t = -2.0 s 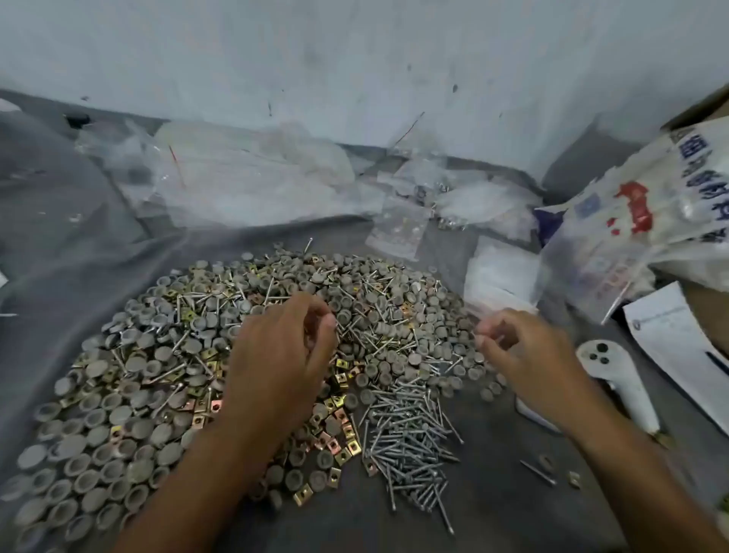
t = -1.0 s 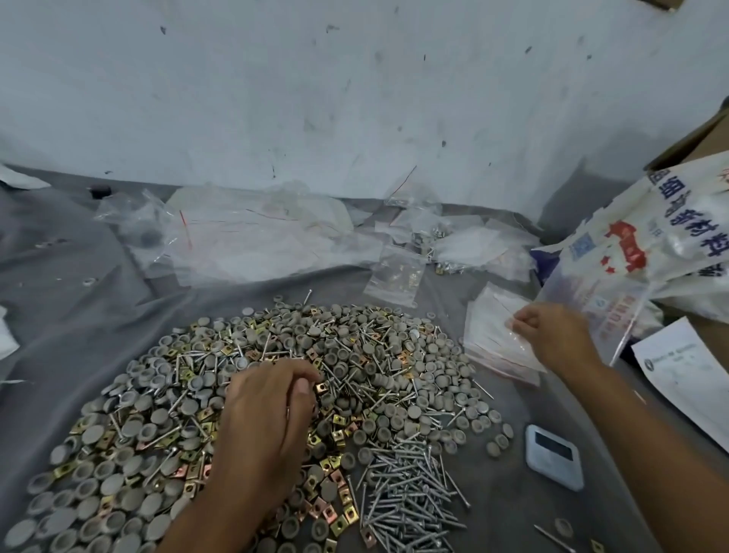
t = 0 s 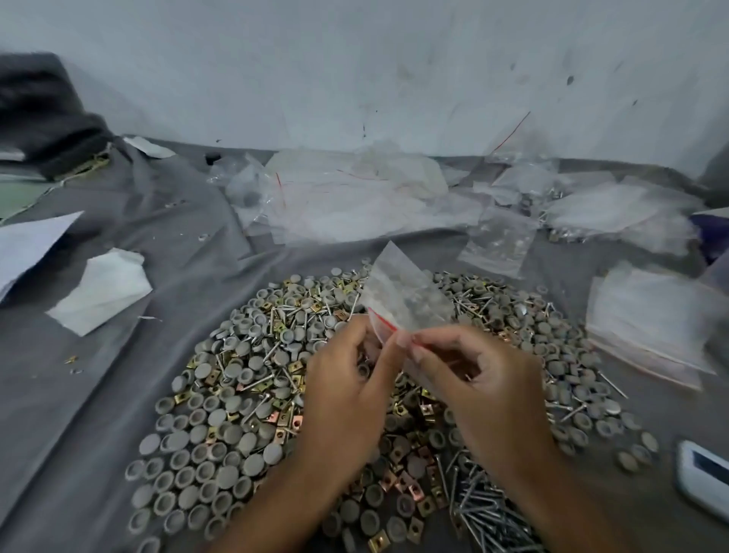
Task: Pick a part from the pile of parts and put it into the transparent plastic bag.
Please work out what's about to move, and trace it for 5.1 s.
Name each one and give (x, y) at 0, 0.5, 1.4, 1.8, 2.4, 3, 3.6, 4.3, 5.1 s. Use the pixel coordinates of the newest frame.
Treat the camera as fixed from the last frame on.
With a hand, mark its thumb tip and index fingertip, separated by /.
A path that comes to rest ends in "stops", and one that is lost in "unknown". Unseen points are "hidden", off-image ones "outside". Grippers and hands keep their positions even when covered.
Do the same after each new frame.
clear zip bag with red seal: (402, 296) (434, 318) (424, 334) (404, 326) (396, 323) (400, 323) (399, 316) (404, 321) (398, 318)
silver screw: hidden hidden (485, 442) (425, 350) hidden hidden hidden hidden hidden
silver screw: hidden hidden hidden hidden (476, 387) (455, 345) hidden hidden hidden
silver screw: hidden hidden hidden hidden hidden hidden hidden (472, 451) (423, 355)
left hand: (410, 327)/(407, 339) (402, 339)/(397, 358) (401, 337)/(393, 344) (397, 331)/(385, 337) (389, 327)/(389, 322) (394, 332)/(395, 332) (406, 334)/(408, 327) (406, 333)/(403, 325) (406, 334)/(409, 318)
right hand: (410, 347)/(410, 339) (482, 314)/(489, 311) (495, 432)/(495, 434) (445, 350)/(451, 350) (476, 393)/(494, 381) (474, 347)/(462, 343) (429, 343)/(431, 331) (471, 441)/(466, 439) (432, 352)/(442, 344)

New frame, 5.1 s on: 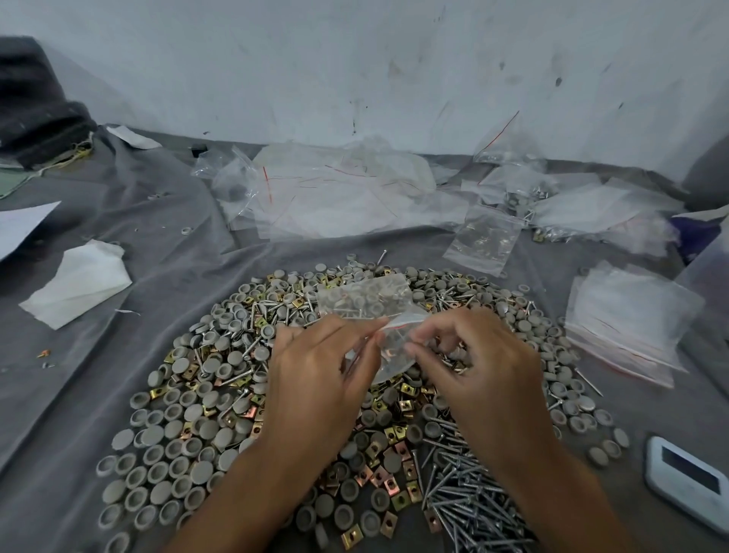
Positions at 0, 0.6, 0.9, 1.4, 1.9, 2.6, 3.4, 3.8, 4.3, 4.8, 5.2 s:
clear zip bag with red seal: (374, 314) (378, 317) (375, 312) (372, 313) (375, 321) (381, 316) (365, 318) (364, 323) (379, 323) (391, 320) (382, 322)
silver screw: hidden (454, 423) (406, 342) hidden hidden hidden hidden hidden hidden hidden hidden
silver screw: hidden hidden hidden hidden hidden hidden hidden hidden (471, 451) (428, 331) hidden
left hand: (382, 329)/(387, 314) (379, 330)/(385, 315) (385, 332)/(386, 314) (386, 334)/(382, 322) (371, 339)/(373, 331) (383, 342)/(382, 343) (386, 358)/(388, 355) (390, 361)/(391, 349) (371, 317)/(371, 320) (389, 316)/(382, 322) (383, 317)/(378, 328)
right hand: (407, 348)/(417, 339) (458, 415)/(461, 414) (416, 344)/(419, 334) (395, 335)/(431, 332) (454, 453)/(463, 459) (476, 451)/(475, 445) (414, 371)/(441, 352) (407, 356)/(438, 332) (469, 462)/(479, 461) (444, 330)/(434, 324) (407, 321)/(405, 299)

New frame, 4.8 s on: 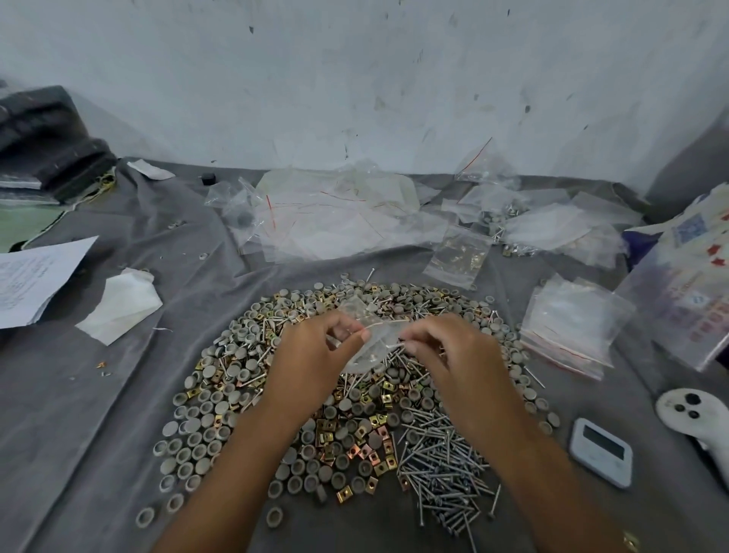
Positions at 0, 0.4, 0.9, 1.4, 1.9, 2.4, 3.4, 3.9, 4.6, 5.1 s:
clear zip bag with red seal: (370, 334) (363, 336) (353, 335) (354, 342) (350, 341) (353, 346) (349, 343) (354, 348) stops
left hand: (368, 331)/(363, 336) (364, 333)/(360, 341) (339, 342)/(342, 348) (345, 354)/(346, 356) (355, 361)/(354, 362) (350, 358)/(351, 362) (352, 363)/(351, 363) (347, 363)/(348, 369) (343, 358)/(345, 365) (347, 360)/(345, 363)
right hand: (406, 342)/(399, 338) (381, 336)/(379, 320) (374, 390)/(368, 375) (385, 375)/(387, 375) (374, 369)/(370, 360) (361, 449)/(361, 430) (377, 374)/(378, 351) (413, 326)/(406, 310) (376, 358)/(377, 352) (393, 347)/(396, 341)

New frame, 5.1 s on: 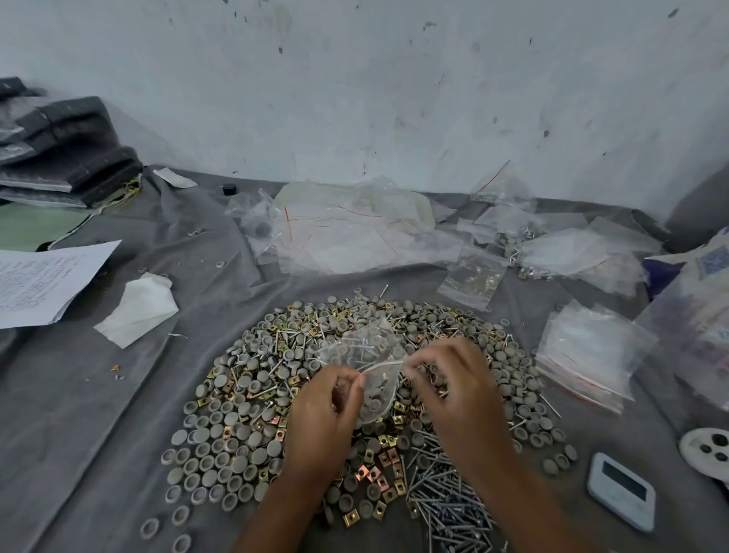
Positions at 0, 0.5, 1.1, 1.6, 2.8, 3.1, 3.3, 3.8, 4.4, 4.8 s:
clear zip bag with red seal: (366, 367) (368, 367) (365, 360) (368, 369) (364, 360) (362, 362) (363, 368) (369, 367) (309, 303) (359, 388)
gray plastic cap: hidden (434, 368) (373, 385) hidden hidden hidden hidden hidden hidden hidden
left hand: (361, 379)/(358, 382) (358, 380)/(359, 387) (361, 378)/(360, 383) (362, 384)/(361, 390) (362, 381)/(362, 383) (362, 378)/(362, 379) (360, 377)/(361, 377) (361, 372)/(361, 377) (304, 265)/(299, 278) (346, 381)/(343, 385)
right hand: (408, 368)/(411, 362) (429, 363)/(429, 357) (381, 389)/(378, 385) (441, 376)/(443, 362) (374, 391)/(367, 381) (386, 377)/(372, 371) (389, 375)/(381, 358) (403, 388)/(390, 369) (380, 451)/(380, 427) (384, 454)/(375, 413)

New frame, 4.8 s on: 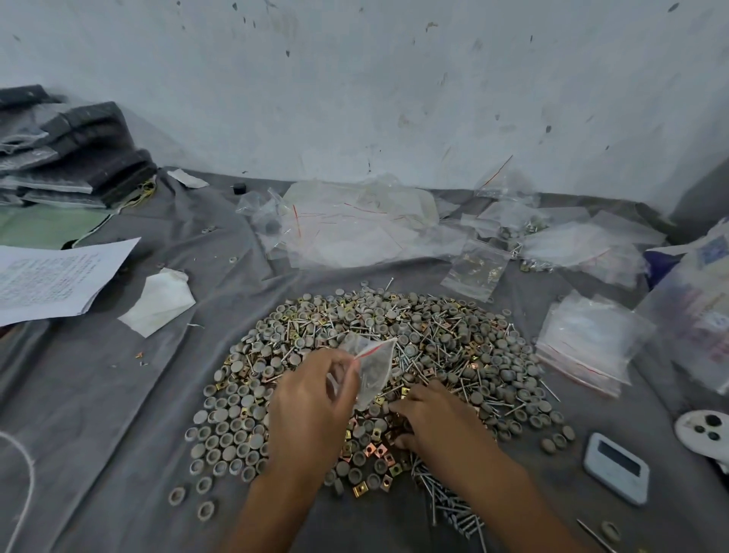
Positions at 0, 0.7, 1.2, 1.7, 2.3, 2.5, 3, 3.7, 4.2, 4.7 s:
brass rectangular nut: hidden hidden (405, 379) (393, 364) (393, 361) (392, 363) hidden hidden hidden hidden
left hand: (354, 361)/(352, 366) (361, 372)/(363, 377) (364, 374)/(365, 382) (379, 366)/(376, 375) (377, 363)/(374, 367) (378, 362)/(377, 368) (377, 357)/(376, 361) (372, 363)/(373, 370) stops
right hand: (390, 433)/(382, 396) (394, 410)/(383, 405) (409, 373)/(407, 388) (402, 363)/(400, 365) (406, 361)/(392, 352) (399, 365)/(390, 358) (395, 365)/(390, 348) (399, 461)/(386, 415) (387, 437)/(384, 410) (379, 434)/(370, 417)

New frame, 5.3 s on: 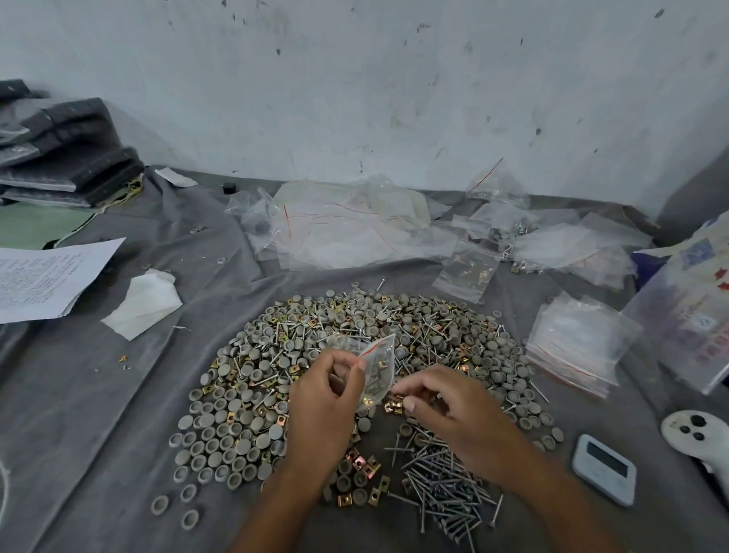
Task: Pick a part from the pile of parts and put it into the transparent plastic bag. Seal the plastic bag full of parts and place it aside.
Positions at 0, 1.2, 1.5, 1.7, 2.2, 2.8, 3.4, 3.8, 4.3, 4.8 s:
clear zip bag with red seal: (369, 367) (371, 364) (370, 364) (372, 364) (380, 351) (388, 376) (396, 367) (402, 363) (405, 359) (506, 256)
left hand: (363, 360)/(364, 362) (368, 355)/(367, 365) (367, 353)/(367, 362) (369, 355)/(368, 362) (356, 299)/(359, 300) (407, 330)/(394, 337) (384, 338)/(387, 334) (346, 340)/(349, 315) (386, 335)/(370, 300) (350, 375)/(342, 356)
right hand: (402, 396)/(391, 390) (403, 339)/(393, 335) (387, 357)/(385, 344) (411, 349)/(392, 334) (404, 296)/(398, 300) (404, 321)/(389, 335) (436, 319)/(423, 324) (453, 313)/(434, 322) (430, 330)/(434, 313) (532, 211)/(535, 192)

